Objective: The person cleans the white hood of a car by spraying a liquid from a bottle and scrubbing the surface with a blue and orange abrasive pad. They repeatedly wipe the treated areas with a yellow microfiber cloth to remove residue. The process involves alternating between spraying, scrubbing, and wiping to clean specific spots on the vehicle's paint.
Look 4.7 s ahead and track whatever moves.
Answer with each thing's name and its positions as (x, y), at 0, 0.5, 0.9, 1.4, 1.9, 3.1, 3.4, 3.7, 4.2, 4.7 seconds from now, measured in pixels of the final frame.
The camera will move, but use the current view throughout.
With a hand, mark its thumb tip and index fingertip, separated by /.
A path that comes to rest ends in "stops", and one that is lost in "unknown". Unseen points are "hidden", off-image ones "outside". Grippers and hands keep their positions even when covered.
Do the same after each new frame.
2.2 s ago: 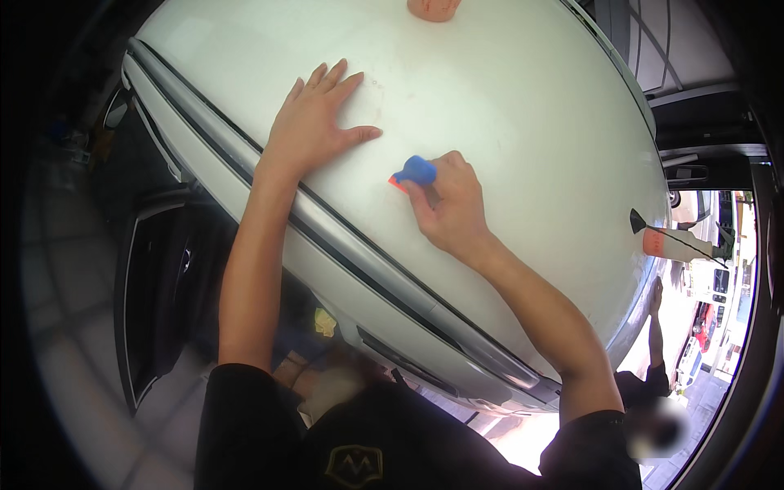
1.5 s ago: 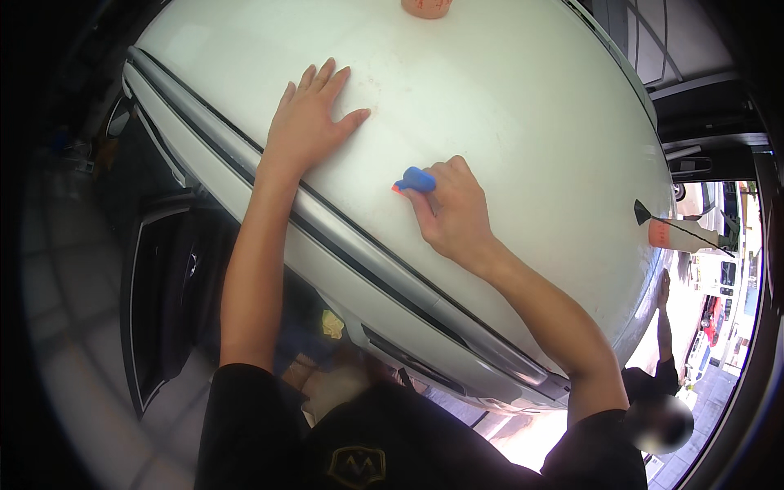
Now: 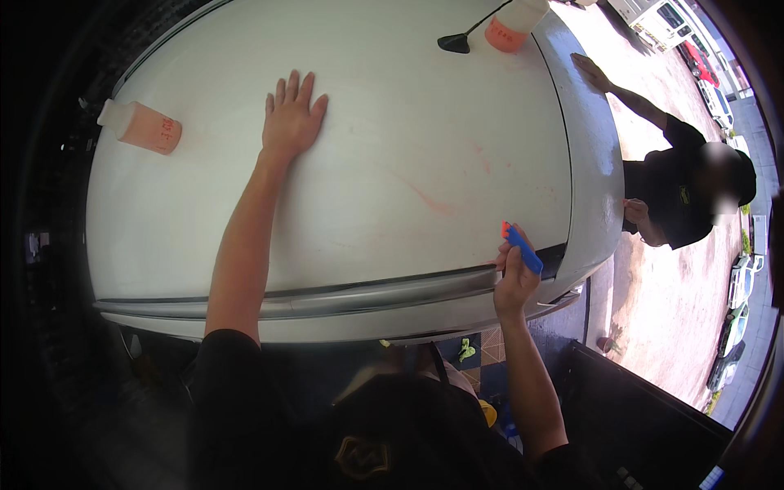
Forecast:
blue plastic scraper with orange blade: (522, 247) (518, 262) (513, 260) (522, 262) (511, 260) (435, 240) (437, 237) (482, 258) (450, 265) (408, 266)
left hand: (338, 98)/(324, 72) (527, 200)/(536, 165) (338, 149)/(340, 112) (464, 243)/(491, 223) (405, 254)/(430, 228) unknown
right hand: (516, 248)/(514, 229) (510, 259)/(511, 239) (506, 258)/(507, 238) (515, 260)/(513, 241) (502, 255)/(507, 246) (422, 239)/(423, 234) (419, 235)/(423, 235) (479, 255)/(479, 260) (449, 259)/(453, 277) (422, 259)/(426, 278)

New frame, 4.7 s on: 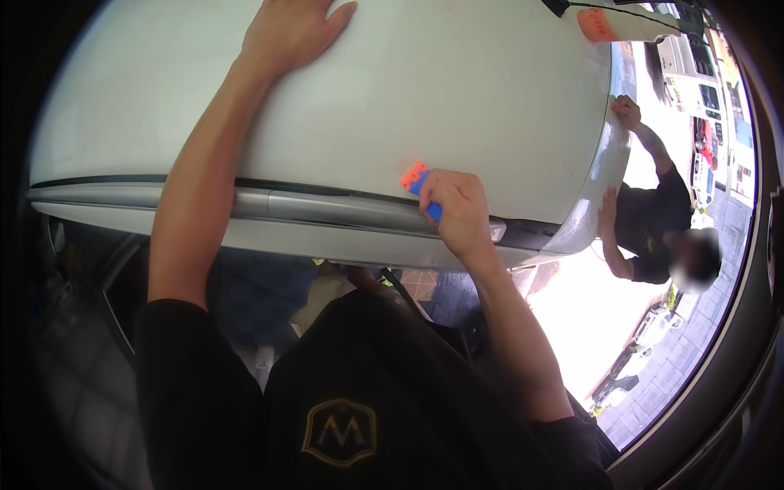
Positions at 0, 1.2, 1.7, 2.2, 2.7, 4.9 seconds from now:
blue plastic scraper with orange blade: (423, 191) (421, 161) (426, 120) (475, 193) (410, 180) hidden
left hand: (346, 4)/outside (344, 2)/outside (345, 6)/outside outside outside outside
right hand: (444, 190)/(438, 212) (441, 162)/(429, 184) (445, 135)/(430, 153) (473, 175)/(465, 196) (430, 187)/(426, 206) (350, 129)/(362, 136)

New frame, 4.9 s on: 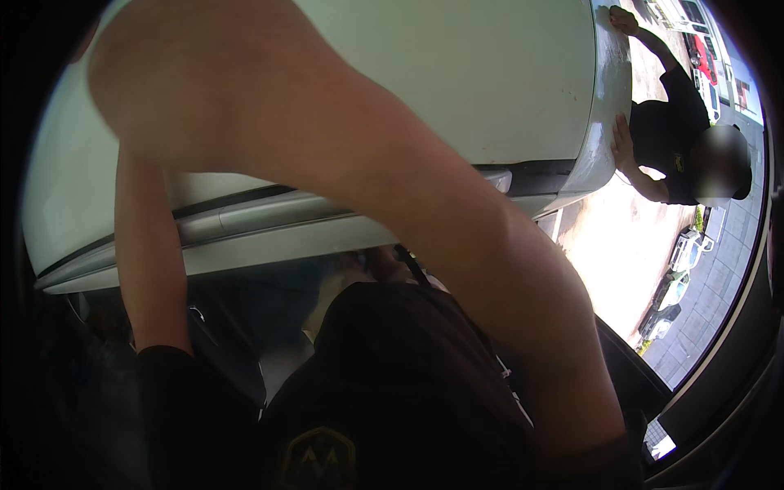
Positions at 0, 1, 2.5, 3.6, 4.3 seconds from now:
blue plastic scraper with orange blade: hidden (453, 136) (371, 155) (453, 147) (291, 84)
left hand: outside (187, 12)/outside outside (187, 9)/outside (184, 15)/outside
right hand: (205, 131)/(234, 129) (461, 129)/(468, 154) (376, 141)/(382, 171) (445, 132)/(440, 161) (294, 98)/(297, 131)

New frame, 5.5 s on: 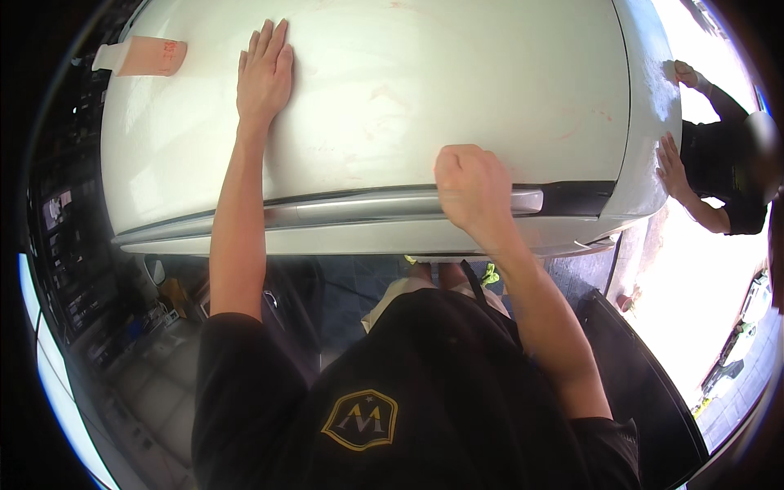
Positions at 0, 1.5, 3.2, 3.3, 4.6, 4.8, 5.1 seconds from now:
blue plastic scraper with orange blade: hidden (494, 171) (506, 156) (500, 156) (429, 154) (427, 155) (415, 162)
spray bottle of pink liquid: (142, 56) (146, 54) (156, 89) stops
left hand: (286, 47)/(284, 20) (115, 44)/(89, 89) (103, 61)/(111, 39) (101, 64)/(105, 46) (259, 207)/(266, 192) stops
right hand: (442, 155)/(444, 175) (486, 194)/(481, 196) (511, 162)/(501, 175) (508, 164)/(496, 175) (440, 148)/(438, 168) (436, 149)/(429, 170) (426, 152)/(421, 173)

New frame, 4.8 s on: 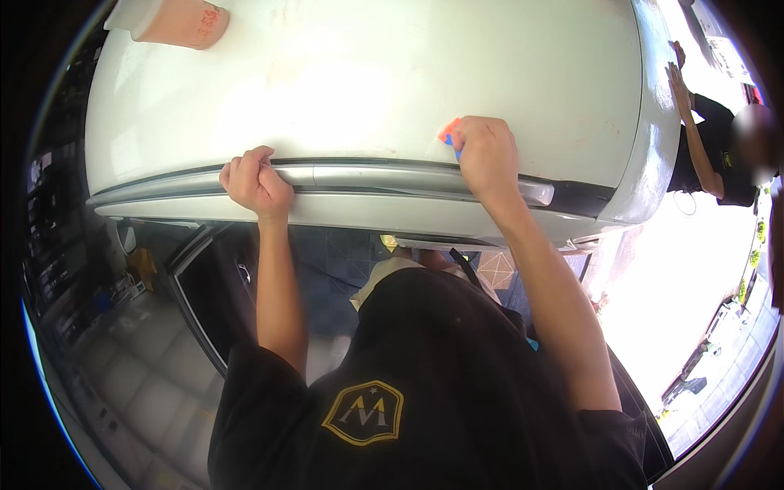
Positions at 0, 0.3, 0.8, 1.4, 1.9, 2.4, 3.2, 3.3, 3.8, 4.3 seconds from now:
blue plastic scraper with orange blade: (452, 137) (439, 142) (458, 153) (468, 139) (461, 154) (530, 116) (433, 88) (434, 96) (445, 92) (452, 80)
right hand: (463, 133)/(450, 152) (454, 134)/(443, 153) (467, 135)/(464, 158) (483, 138)/(478, 161) (465, 138)/(467, 161) (532, 134)/(532, 100) (429, 105)/(431, 97) (428, 110)/(432, 99) (428, 117)/(432, 111) (430, 110)/(436, 107)

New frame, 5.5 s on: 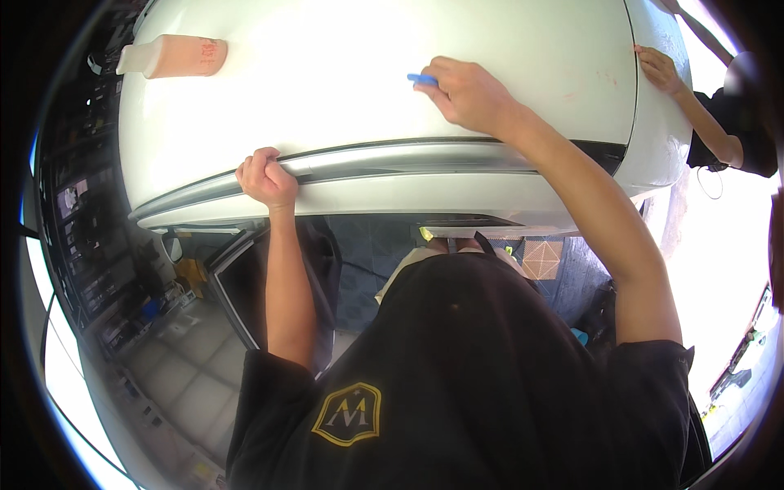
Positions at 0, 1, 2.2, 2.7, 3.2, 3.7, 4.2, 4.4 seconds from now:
blue plastic scraper with orange blade: (423, 81) (419, 102) (427, 104) (420, 109) (422, 76) (429, 67) (422, 104) (432, 93)
right hand: (418, 94)/(424, 92) (423, 92)/(427, 87) (428, 97)/(443, 101) (419, 102)/(432, 102) (412, 101)/(427, 100) (418, 101)/(436, 101) (422, 101)/(428, 97) (433, 109)/(436, 106)

